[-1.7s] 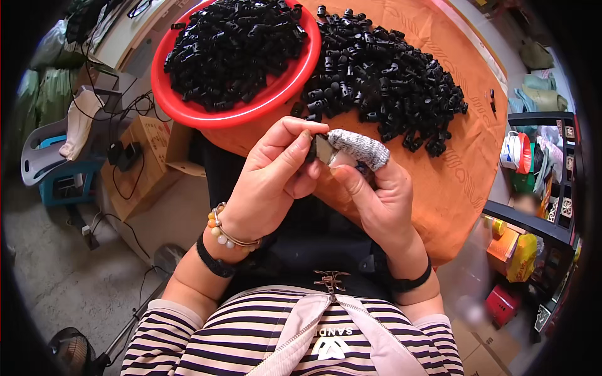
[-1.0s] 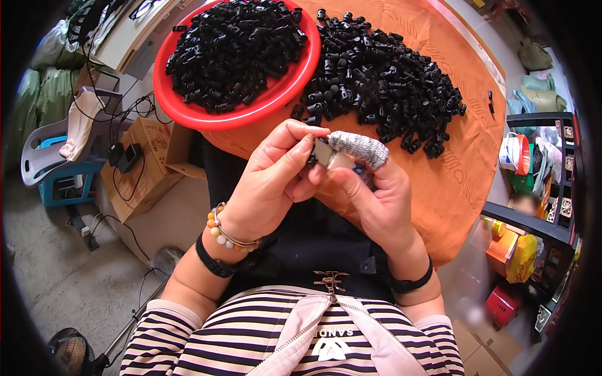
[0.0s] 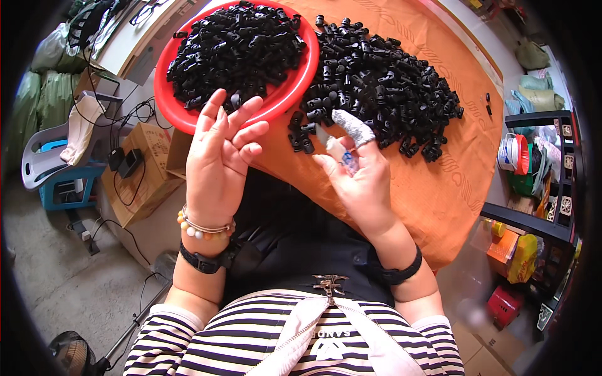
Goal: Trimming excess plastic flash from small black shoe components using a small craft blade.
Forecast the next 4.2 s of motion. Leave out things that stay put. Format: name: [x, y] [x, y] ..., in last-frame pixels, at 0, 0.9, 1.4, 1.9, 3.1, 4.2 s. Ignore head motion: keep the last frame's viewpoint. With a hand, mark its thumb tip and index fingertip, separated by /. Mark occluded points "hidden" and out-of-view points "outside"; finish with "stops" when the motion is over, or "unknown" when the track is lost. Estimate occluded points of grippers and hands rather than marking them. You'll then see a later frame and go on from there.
craft blade with taped handle: [336, 149] [352, 159] [363, 170] [346, 175] [345, 177] [347, 171]
left hand: [218, 113]/[226, 93] [299, 142]/[314, 138] [316, 158]/[332, 148] [315, 149]/[335, 140] [314, 155]/[334, 142] [312, 157]/[333, 140]
right hand: [321, 158]/[338, 120] [336, 167]/[356, 116] [343, 179]/[368, 124] [343, 185]/[350, 145] [344, 188]/[348, 152] [348, 186]/[346, 153]

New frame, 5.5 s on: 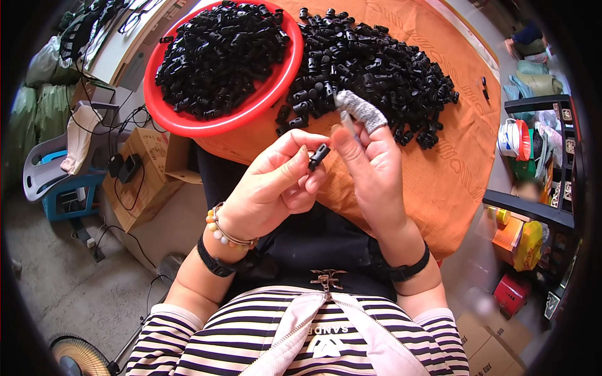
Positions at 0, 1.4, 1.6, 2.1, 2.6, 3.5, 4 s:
craft blade with taped handle: [348, 125] [330, 141] [320, 155] [324, 166] [324, 168] [328, 171] [327, 172]
small black plastic component: hidden [309, 134] [297, 145] [305, 143] [310, 146] stops
left hand: [301, 155]/[323, 144] [289, 138]/[301, 129] [289, 136]/[304, 140] [285, 136]/[300, 132] [292, 139]/[304, 135] [297, 142]/[306, 141] [297, 142]/[305, 139]
right hand: [333, 133]/[340, 100] [319, 150]/[331, 125] [311, 164]/[319, 145] [324, 175]/[327, 135] [324, 175]/[327, 141] [325, 181]/[330, 148] [325, 183]/[329, 148]

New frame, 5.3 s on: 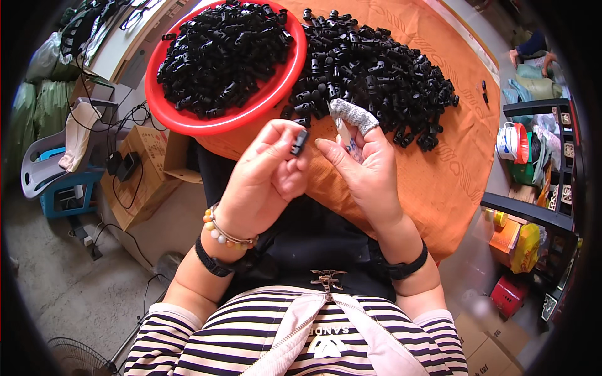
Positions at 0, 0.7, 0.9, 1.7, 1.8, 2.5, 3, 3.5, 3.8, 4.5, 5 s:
craft blade with taped handle: [344, 134] [301, 126] [333, 122] [357, 145] [355, 144] [331, 170] [330, 172] [330, 172] [329, 171] [341, 138] [323, 151]
small black plastic component: hidden hidden [314, 124] [326, 160] [324, 164] [312, 150] [314, 152] [313, 150] [313, 150] [314, 155] [301, 151]
left hand: [288, 134]/[304, 130] [235, 119]/[248, 107] [277, 133]/[284, 122] [310, 146]/[315, 156] [315, 150]/[318, 158] [300, 144]/[314, 138] [301, 144]/[314, 146] [302, 139]/[315, 139] [300, 140]/[313, 140] [306, 144]/[320, 139] [293, 138]/[305, 138]
right hand: [327, 139]/[337, 106] [317, 133]/[306, 96] [321, 133]/[334, 91] [340, 158]/[348, 115] [341, 158]/[347, 117] [333, 176]/[335, 141] [332, 180]/[329, 149] [333, 179]/[332, 147] [333, 178]/[331, 146] [332, 150]/[336, 112] [322, 159]/[323, 128]

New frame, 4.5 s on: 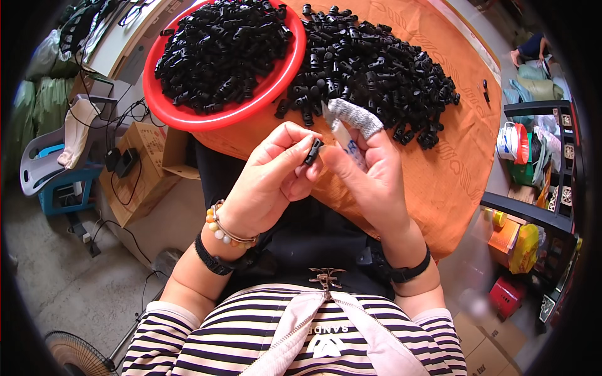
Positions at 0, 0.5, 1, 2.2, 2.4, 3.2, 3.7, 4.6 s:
craft blade with taped handle: [340, 134] [322, 148] [319, 161] [335, 123] [317, 123] [333, 142] [318, 163] [317, 165]
small black plastic component: [313, 151] [300, 147] [304, 139] [226, 89] hidden hidden hidden hidden
left hand: [304, 140]/[319, 136] [291, 134]/[304, 134] [290, 133]/[303, 131] [210, 107]/[219, 81] [214, 109]/[228, 86] [285, 124]/[301, 125] [283, 126]/[299, 128] [285, 134]/[292, 137]
right hand: [331, 147]/[336, 108] [321, 156]/[322, 124] [319, 170]/[320, 137] [320, 131]/[334, 95] [309, 134]/[327, 92] [316, 158]/[332, 107] [317, 173]/[319, 137] [316, 175]/[314, 142]

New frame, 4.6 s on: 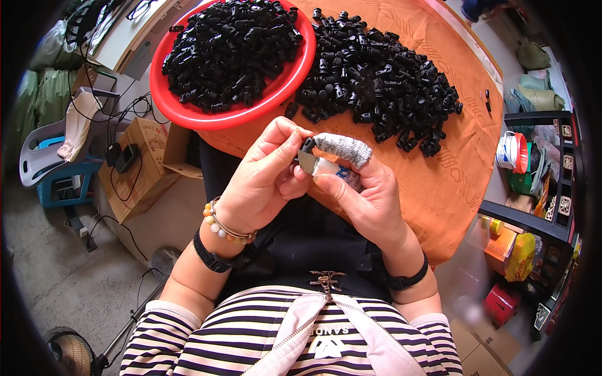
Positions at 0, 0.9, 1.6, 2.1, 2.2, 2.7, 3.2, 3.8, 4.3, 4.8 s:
craft blade with taped handle: [324, 168] [326, 166] [342, 133] [344, 121] [348, 122] [306, 122] [346, 127] [348, 143] [326, 170] [327, 171]
small black plastic component: [307, 147] [310, 144] [307, 149] [292, 138] [264, 109] hidden hidden hidden hidden hidden
small black plastic component: hidden hidden hidden hidden hidden hidden [322, 133] [316, 153] [310, 149] [310, 150]
left hand: [294, 136]/[301, 140] [296, 131]/[304, 132] [297, 136]/[310, 134] [280, 125]/[297, 131] [238, 102]/[262, 93] [246, 113]/[261, 105] [298, 133]/[310, 125] [305, 136]/[321, 146] [299, 131]/[311, 139] [303, 133]/[308, 144]
right hand: [323, 178]/[321, 146] [325, 175]/[327, 141] [346, 146]/[343, 118] [336, 127]/[334, 108] [337, 130]/[340, 105] [319, 129]/[314, 85] [329, 137]/[347, 96] [353, 158]/[359, 113] [327, 183]/[331, 141] [330, 181]/[327, 149]

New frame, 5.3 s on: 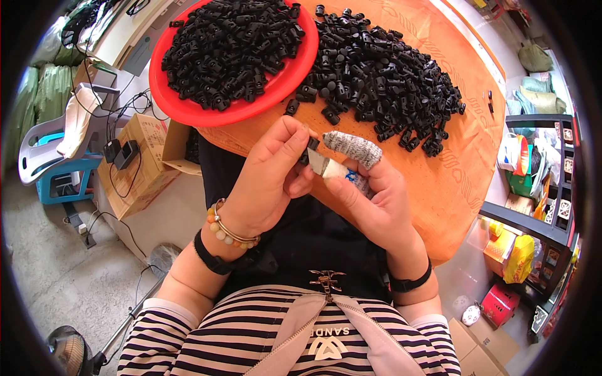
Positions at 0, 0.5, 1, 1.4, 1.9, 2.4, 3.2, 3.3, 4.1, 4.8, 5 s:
craft blade with taped handle: [332, 169] [328, 172] [333, 160] [331, 134] [341, 121] [343, 119] [344, 151] [352, 148] [345, 148] [329, 170] [333, 165]
small black plastic component: [331, 115] [331, 115] [331, 115] [331, 115] [331, 115] [331, 115] [319, 156] [322, 157] [309, 151] [312, 151] [309, 158]
left hand: [302, 131]/[310, 142] [299, 133]/[309, 138] [298, 132]/[308, 140] [301, 133]/[310, 143] [296, 128]/[306, 141] [214, 93]/[231, 76] [302, 132]/[316, 136] [305, 135]/[318, 142] [300, 132]/[315, 137] [303, 135]/[312, 141] [305, 139]/[314, 143]
right hand: [333, 181]/[332, 147] [329, 182]/[327, 149] [336, 170]/[330, 143] [322, 148]/[329, 109] [325, 133]/[330, 100] [336, 126]/[351, 92] [329, 164]/[341, 121] [334, 161]/[346, 116] [348, 161]/[350, 120] [329, 180]/[331, 144] [334, 177]/[333, 146]

